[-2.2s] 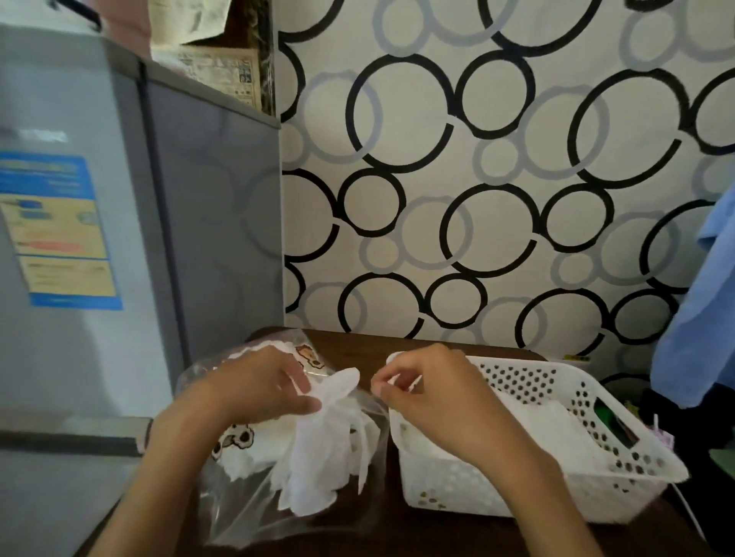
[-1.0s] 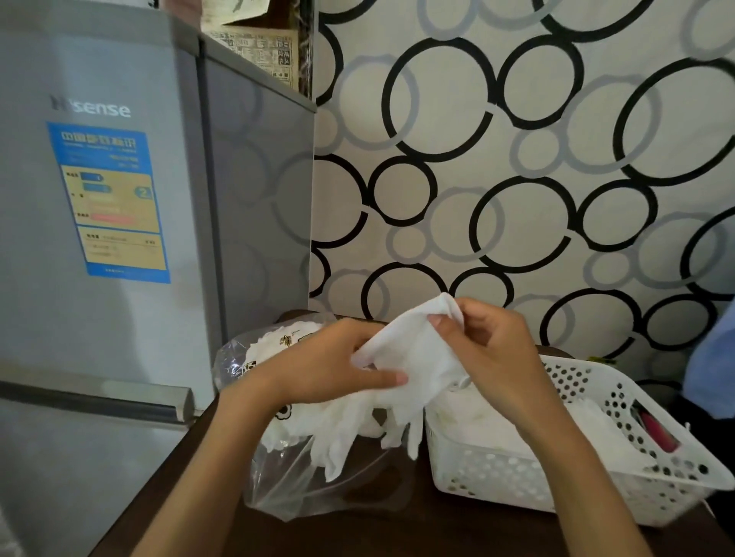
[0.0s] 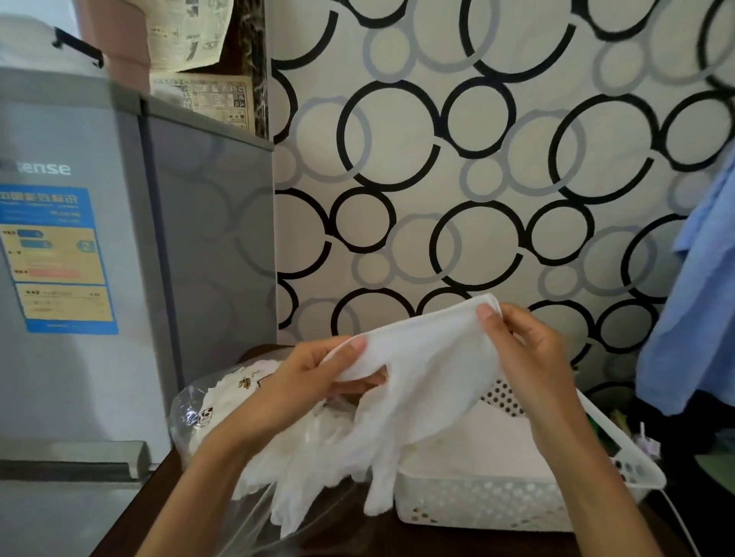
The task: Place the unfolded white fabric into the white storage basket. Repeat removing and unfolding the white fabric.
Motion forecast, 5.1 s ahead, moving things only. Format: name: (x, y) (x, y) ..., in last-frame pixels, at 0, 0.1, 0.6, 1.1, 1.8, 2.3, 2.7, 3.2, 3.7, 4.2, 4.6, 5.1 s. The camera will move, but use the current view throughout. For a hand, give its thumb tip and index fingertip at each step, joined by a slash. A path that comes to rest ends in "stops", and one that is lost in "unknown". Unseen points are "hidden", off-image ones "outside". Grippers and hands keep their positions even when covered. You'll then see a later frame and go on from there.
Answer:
white fabric glove: (419, 379) (453, 380) (500, 378) (464, 403) (485, 436) (477, 440) (481, 450) stops
white fabric glove: (296, 482) (296, 482) (296, 482) (296, 482) (296, 482) (296, 482) (296, 482) (303, 462) (327, 432) (367, 407) (370, 397) (363, 395)
clear plastic bag with bear print: (253, 442) (253, 442) (253, 442) (253, 442) (253, 442) (253, 442) (253, 442) (263, 453) (260, 457) (261, 453) (252, 435) (252, 435)
left hand: (364, 337)/(391, 351) (388, 326)/(414, 339) (431, 306)/(425, 325) (422, 330)/(416, 346) (450, 340)/(451, 331) (440, 471)/(454, 399) (392, 418)/(395, 389) (295, 410)/(305, 415) (300, 420)/(315, 415) (311, 416)/(330, 404) (365, 401)/(361, 346) (356, 342)/(362, 358)
right hand: (484, 303)/(470, 314) (514, 303)/(499, 319) (555, 301)/(541, 312) (522, 354)/(510, 363) (550, 382)/(559, 378) (512, 482)/(501, 428) (503, 420)/(494, 393) (321, 461)/(301, 431) (333, 411)/(329, 407) (387, 353)/(380, 353) (387, 357)/(362, 349) (390, 448)/(402, 301)

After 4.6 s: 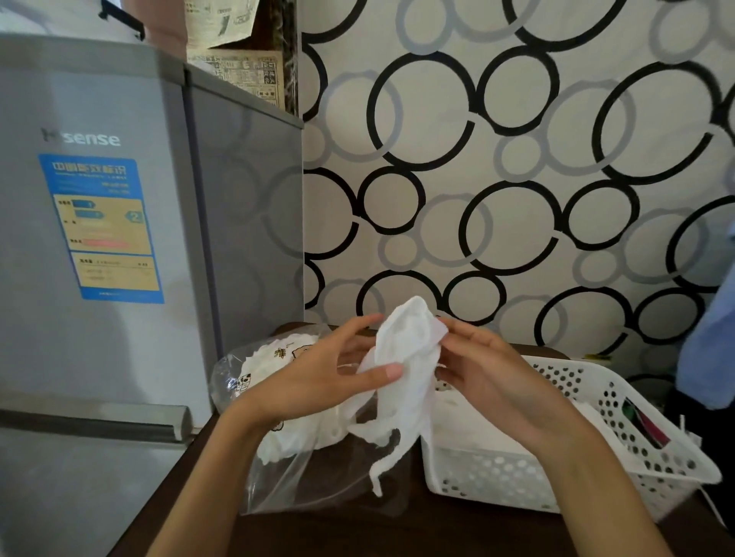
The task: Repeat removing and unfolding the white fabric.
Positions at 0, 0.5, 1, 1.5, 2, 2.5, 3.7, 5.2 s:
white fabric glove: (404, 373) (402, 370) (435, 370) (415, 380) (465, 362) (536, 334) (535, 416) (513, 430)
left hand: (407, 373)/(398, 322) (398, 315)/(403, 332) (385, 343)/(395, 337) (391, 302)/(407, 319) (427, 315)/(416, 337) (460, 286)/(469, 309) (517, 364)/(493, 352) (316, 380)/(318, 383)
right hand: (427, 332)/(401, 324) (437, 419)/(446, 275) (470, 321)/(472, 357) (482, 291)/(453, 357) (500, 318)/(488, 313) (577, 248)/(565, 271) (570, 391)/(575, 382) (356, 430)/(343, 420)

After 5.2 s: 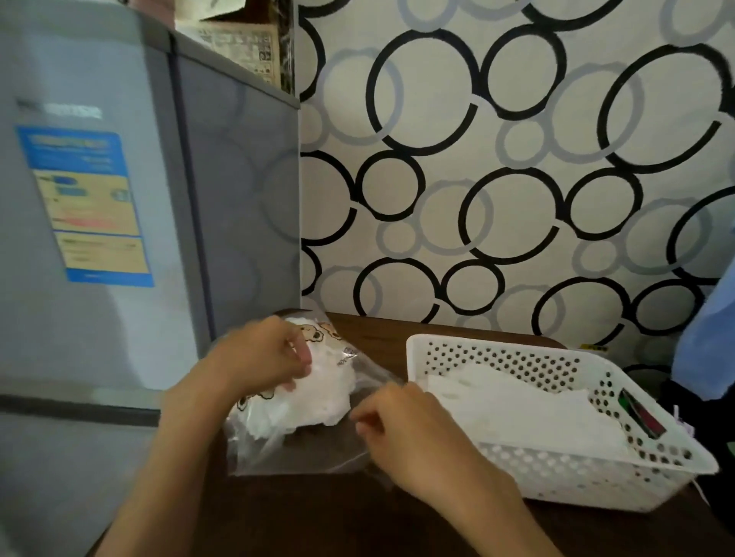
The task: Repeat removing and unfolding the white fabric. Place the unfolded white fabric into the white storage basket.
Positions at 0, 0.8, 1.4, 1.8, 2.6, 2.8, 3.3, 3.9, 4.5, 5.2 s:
white fabric glove: (322, 396) (330, 406) (337, 406) (343, 425) (393, 353) (398, 357) (413, 353) (461, 357) (522, 338) (545, 300)
clear plastic bag with bear print: (299, 400) (294, 396) (289, 400) (284, 412) (298, 394) stops
left hand: (311, 368)/(312, 370) (299, 338)/(330, 331) (327, 425)/(343, 347) (328, 401)/(341, 362) (372, 323)/(375, 343) (373, 311)/(385, 322) (374, 301)/(366, 322) (416, 341)/(424, 336) (430, 300)/(442, 301) (455, 229)/(458, 253)
right hand: (350, 418)/(337, 408) (354, 444)/(355, 428) (350, 427)/(354, 414) (355, 416)/(362, 411) (426, 313)/(435, 321) (434, 302)/(437, 296) (430, 313)/(421, 308) (460, 303)/(443, 298) (589, 271)/(576, 267) (622, 224)/(614, 220)

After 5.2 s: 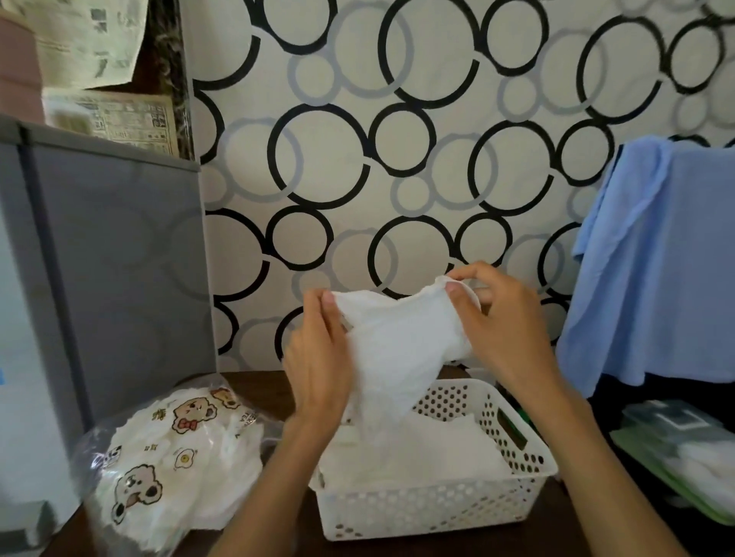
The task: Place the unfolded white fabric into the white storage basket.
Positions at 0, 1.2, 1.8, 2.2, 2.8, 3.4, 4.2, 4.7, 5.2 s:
white fabric glove: (396, 350) (410, 444) (416, 443) (427, 449) stops
white fabric glove: hidden hidden hidden (227, 489) (207, 497) (213, 483) (232, 492) (230, 439) (285, 439)
clear plastic bag with bear print: (181, 465) (181, 465) (181, 465) (195, 482) (164, 490) (172, 488) (185, 486) stops
left hand: (325, 292)/(333, 311) (407, 395)/(396, 379) (398, 453)/(396, 403) (219, 456)/(210, 453) (209, 424)/(200, 437) (211, 421)/(206, 433) (255, 417)/(252, 421) (220, 350)/(226, 354) (237, 363)/(239, 341)
right hand: (450, 279)/(444, 276) (482, 380)/(482, 366) (446, 459)/(439, 411) (317, 439)/(302, 424) (226, 488)/(240, 486) (245, 444)/(254, 448) (258, 401)/(278, 392) (233, 453)/(253, 429) (298, 418)/(291, 400)

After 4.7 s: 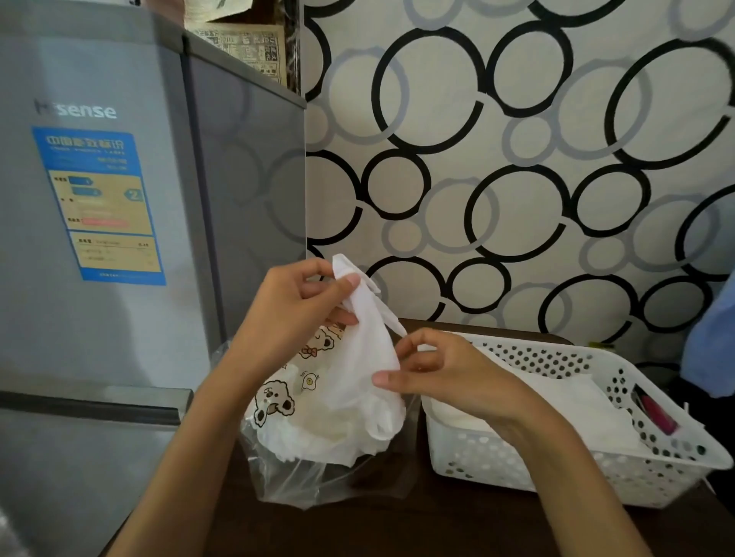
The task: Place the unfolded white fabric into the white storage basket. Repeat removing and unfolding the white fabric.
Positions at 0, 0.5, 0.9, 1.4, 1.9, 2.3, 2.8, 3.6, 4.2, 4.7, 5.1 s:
white fabric glove: (365, 362) (424, 370) (450, 387) (475, 345) (550, 323) (592, 265) (563, 398) (561, 406) (543, 403) stops
white fabric glove: hidden hidden hidden hidden hidden hidden hidden hidden (368, 423) (330, 421) (347, 405)
left hand: (357, 274)/(360, 280) (382, 287)/(367, 271) (434, 356)/(440, 366) (447, 315)/(430, 326) (463, 258)/(471, 270) (438, 186)/(434, 189) (505, 334)/(490, 328) (479, 441)/(499, 369) (357, 409)/(352, 381) (326, 372)/(337, 380) (330, 368)/(348, 371)
right hand: (369, 375)/(379, 357) (435, 352)/(426, 334) (470, 369)/(453, 357) (535, 270)/(521, 269) (589, 283)/(581, 276) (553, 267)/(548, 263) (590, 374)/(588, 365) (561, 440)/(542, 380) (466, 375)/(449, 355) (369, 408)/(363, 396) (372, 371)/(368, 376)

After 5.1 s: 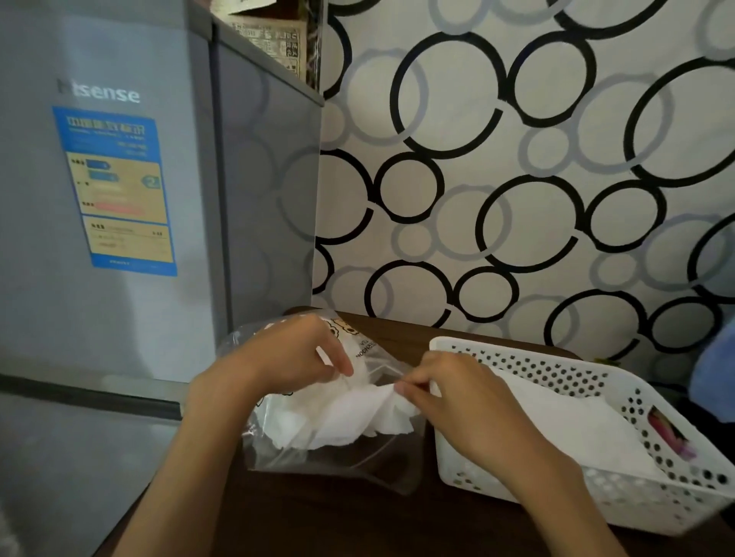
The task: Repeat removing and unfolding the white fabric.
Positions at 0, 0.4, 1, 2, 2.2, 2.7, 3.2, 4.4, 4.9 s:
white fabric glove: (358, 411) (373, 397) (403, 383) (384, 345) (392, 339) (426, 401) (437, 352) (483, 379) (567, 373)
clear plastic bag with bear print: (316, 400) (323, 393) (335, 387) stops
left hand: (340, 371)/(359, 375) (339, 372)/(359, 376) (395, 385)/(394, 361) (362, 280)/(382, 286) (372, 281)/(364, 292) (420, 345)/(438, 328) (416, 330)/(400, 340) (477, 335)/(462, 361) (482, 291)/(489, 312)
right hand: (386, 377)/(380, 382) (392, 357)/(393, 357) (403, 342)/(398, 345) (380, 358)/(374, 345) (418, 319)/(406, 318) (414, 334)/(394, 343) (505, 305)/(497, 306) (555, 268)/(534, 277) (654, 288)/(643, 282)

